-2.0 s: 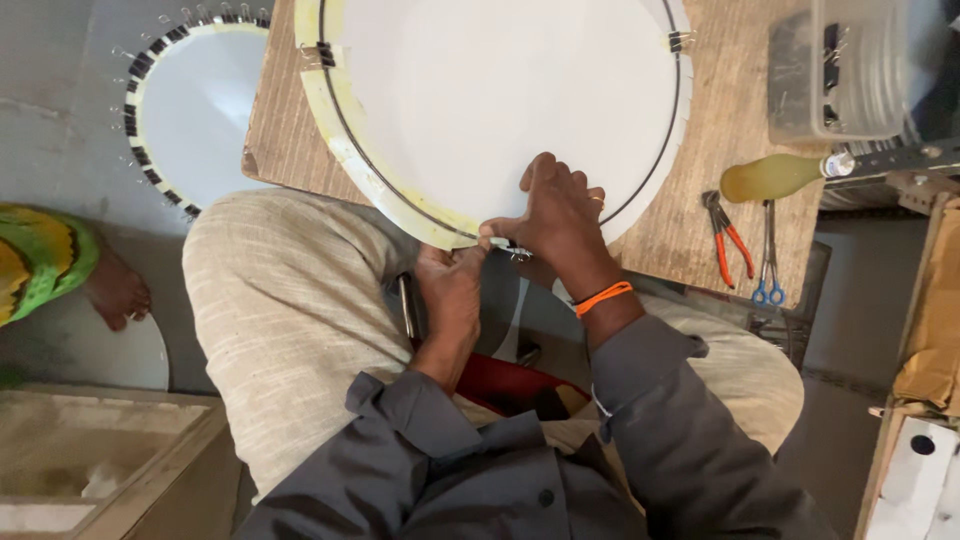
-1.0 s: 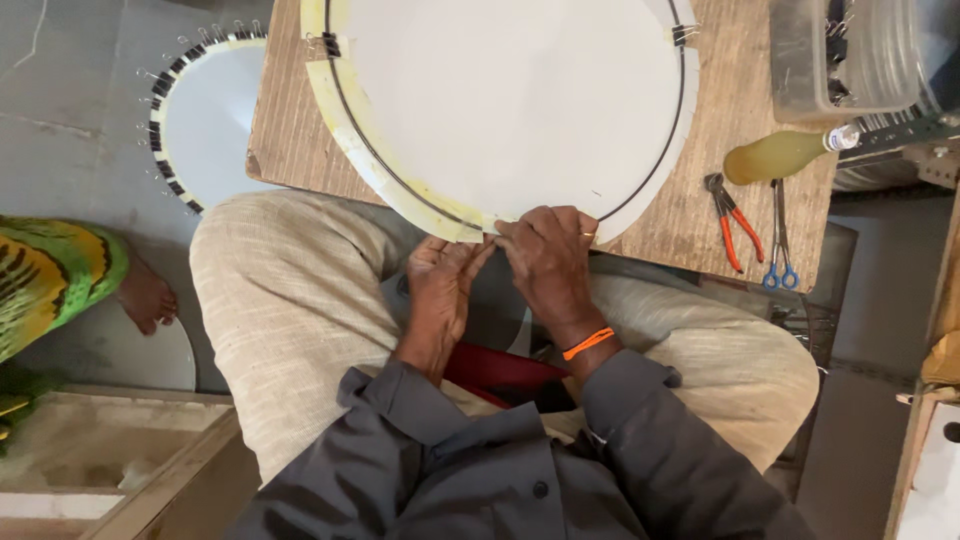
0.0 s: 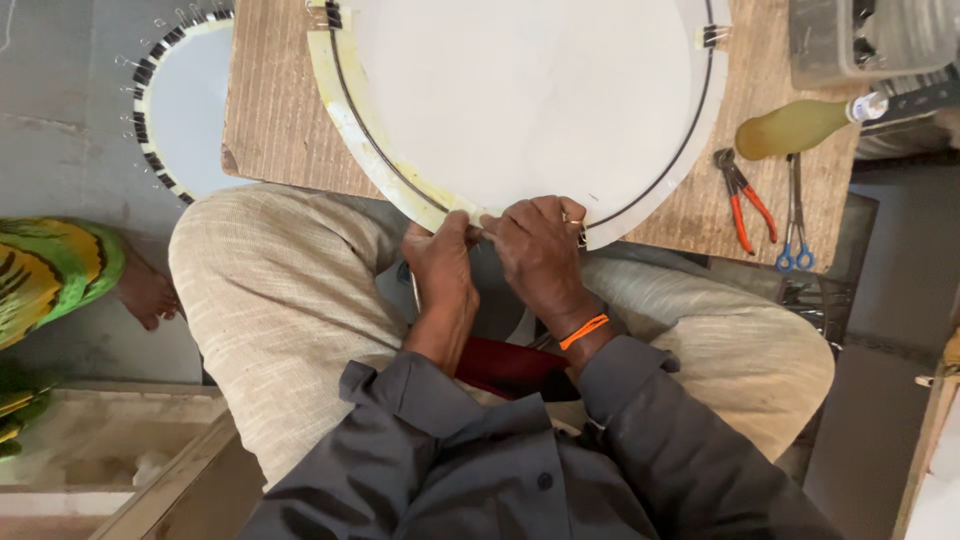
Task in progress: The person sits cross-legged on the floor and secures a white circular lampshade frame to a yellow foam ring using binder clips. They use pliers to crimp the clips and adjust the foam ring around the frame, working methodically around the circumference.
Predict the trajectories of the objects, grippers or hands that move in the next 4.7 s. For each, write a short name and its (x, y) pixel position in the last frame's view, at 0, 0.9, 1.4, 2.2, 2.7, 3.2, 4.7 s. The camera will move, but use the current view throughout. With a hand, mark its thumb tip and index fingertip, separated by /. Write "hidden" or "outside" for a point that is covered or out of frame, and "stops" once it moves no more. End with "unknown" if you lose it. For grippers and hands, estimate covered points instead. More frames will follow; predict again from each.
white circular lampshade frame with yellow rim: (518, 78) (530, 87) (534, 72) (546, 80) (548, 78) (545, 62) (547, 67)
left hand: (463, 214)/(455, 199) (460, 227)/(472, 220) (449, 225)/(473, 214) (476, 212)/(477, 222) (474, 214)/(478, 220) (484, 227)/(489, 216) (473, 215)/(472, 215)
right hand: (492, 232)/(484, 223) (494, 253)/(480, 208) (498, 244)/(476, 210) (519, 241)/(499, 224) (522, 248)/(482, 211) (529, 240)/(501, 203) (544, 244)/(503, 216)

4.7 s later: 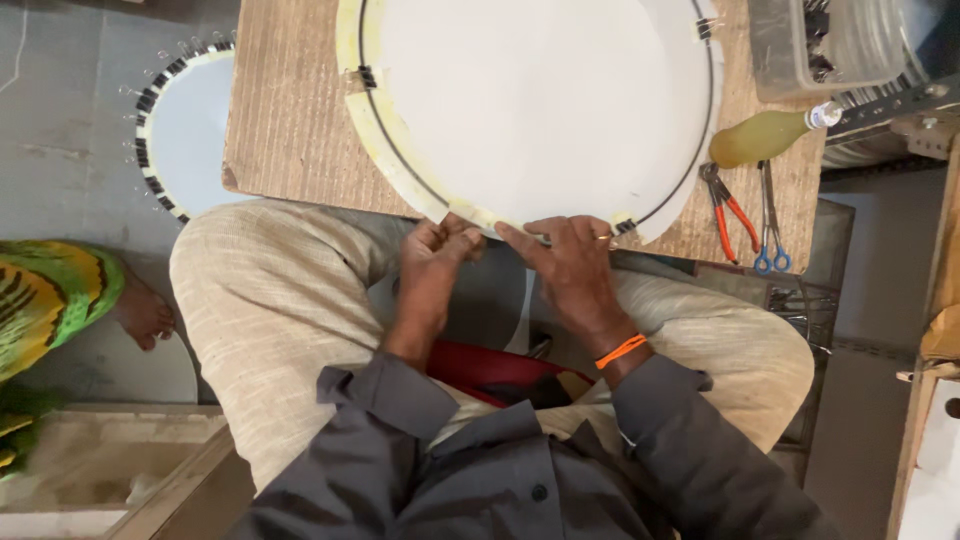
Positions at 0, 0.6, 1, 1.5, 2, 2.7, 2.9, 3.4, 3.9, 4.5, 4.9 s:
white circular lampshade frame with yellow rim: (530, 84) (524, 87) (529, 86) (531, 78) (537, 78) (530, 88) (497, 78) (493, 62) (510, 68) (499, 76) (516, 87)
left hand: (469, 227)/(468, 228) (462, 212)/(462, 217) (467, 200)/(469, 208) (473, 203)/(474, 214) (458, 217)/(471, 212) (460, 202)/(461, 207) (448, 210)/(452, 218) (467, 207)/(462, 214) (467, 227)/(474, 228) (461, 216)/(463, 218) (467, 211)/(468, 204)
right hand: (538, 251)/(497, 227) (521, 258)/(497, 223) (536, 248)/(497, 222) (531, 247)/(490, 213) (573, 249)/(532, 216) (530, 261)/(506, 224) (539, 264)/(515, 216) (540, 260)/(498, 218) (522, 235)/(493, 210) (532, 242)/(499, 213) (526, 244)/(494, 216)

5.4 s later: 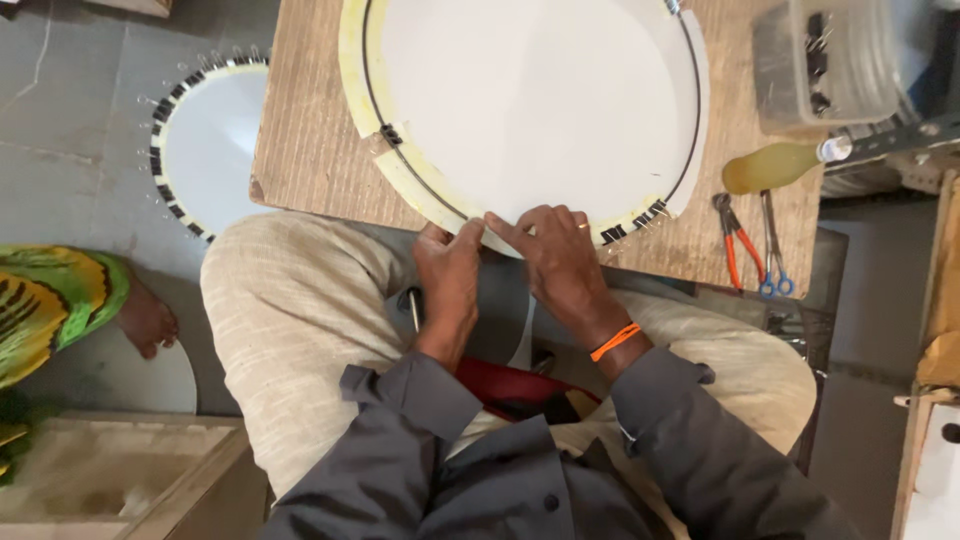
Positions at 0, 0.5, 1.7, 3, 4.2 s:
white circular lampshade frame with yellow rim: (523, 90) (527, 90) (541, 95) (550, 95) (552, 98)
left hand: (479, 220)/(481, 215) (466, 219)/(474, 220) (476, 231)/(486, 226) (473, 226)/(481, 228) (467, 210)/(463, 227)
right hand: (535, 260)/(488, 213) (527, 276)/(506, 222) (526, 275)/(510, 217) (535, 266)/(491, 224) (527, 267)/(492, 212)

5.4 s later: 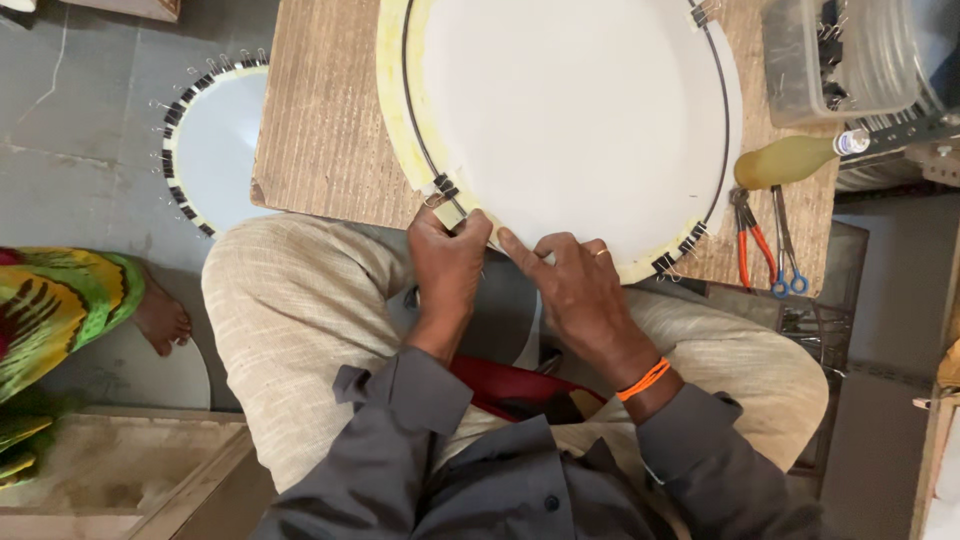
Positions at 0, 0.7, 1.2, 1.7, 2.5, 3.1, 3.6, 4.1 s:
left hand: (478, 215)/(482, 216) (463, 229)/(480, 223) (468, 218)/(466, 232) (472, 212)/(468, 218) (460, 212)/(457, 227) (443, 194)/(454, 237) (433, 191)/(452, 231) (455, 212)/(447, 227)
right hand: (556, 275)/(502, 233) (543, 264)/(498, 216) (553, 278)/(499, 233) (552, 280)/(497, 233) (545, 284)/(493, 234) (540, 288)/(489, 237) stops

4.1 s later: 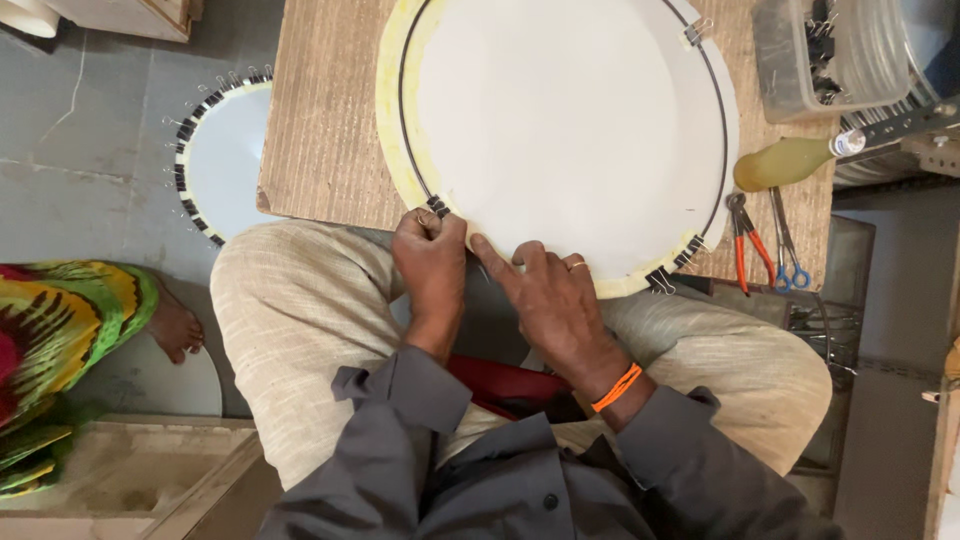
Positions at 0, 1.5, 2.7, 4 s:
white circular lampshade frame with yellow rim: (558, 120) (487, 98) (506, 123) (494, 131)
orange-handled pliers: (746, 237) (726, 207) (616, 271) (600, 264)
left hand: (452, 217)/(445, 232) (424, 222)/(434, 225) (550, 237)/(546, 232) (576, 252)/(567, 252)
right hand: (531, 285)/(479, 234) (712, 248)/(734, 212) (604, 303)/(597, 284) (586, 299)/(581, 285)

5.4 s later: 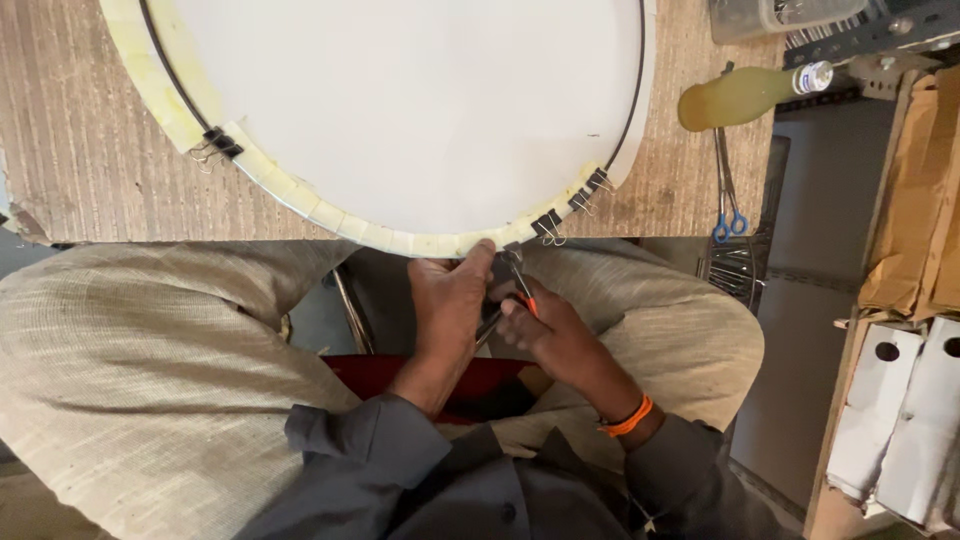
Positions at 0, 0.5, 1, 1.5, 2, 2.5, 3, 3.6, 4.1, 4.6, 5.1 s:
white circular lampshade frame with yellow rim: (382, 72) (388, 73) (386, 78) (391, 75) (394, 70) (397, 68) (380, 74) (379, 67) (399, 46) (387, 52) (384, 50)
left hand: (488, 240)/(491, 263) (496, 240)/(501, 254) (499, 245)/(506, 259) (497, 246)/(507, 258) (499, 243)/(499, 268) (481, 245)/(486, 263) (481, 247)/(483, 259) (490, 245)/(491, 263) (472, 242)/(472, 277) (481, 244)/(480, 254) (483, 245)/(486, 254)
right hand: (507, 304)/(496, 300) (508, 317)/(492, 289) (512, 316)/(498, 286) (510, 311)/(501, 280) (503, 293)/(495, 285) (519, 303)/(511, 298) (499, 316)/(485, 290) (497, 302)/(488, 284) (511, 295)/(513, 307) (493, 310)/(487, 268) (489, 304)/(484, 305)

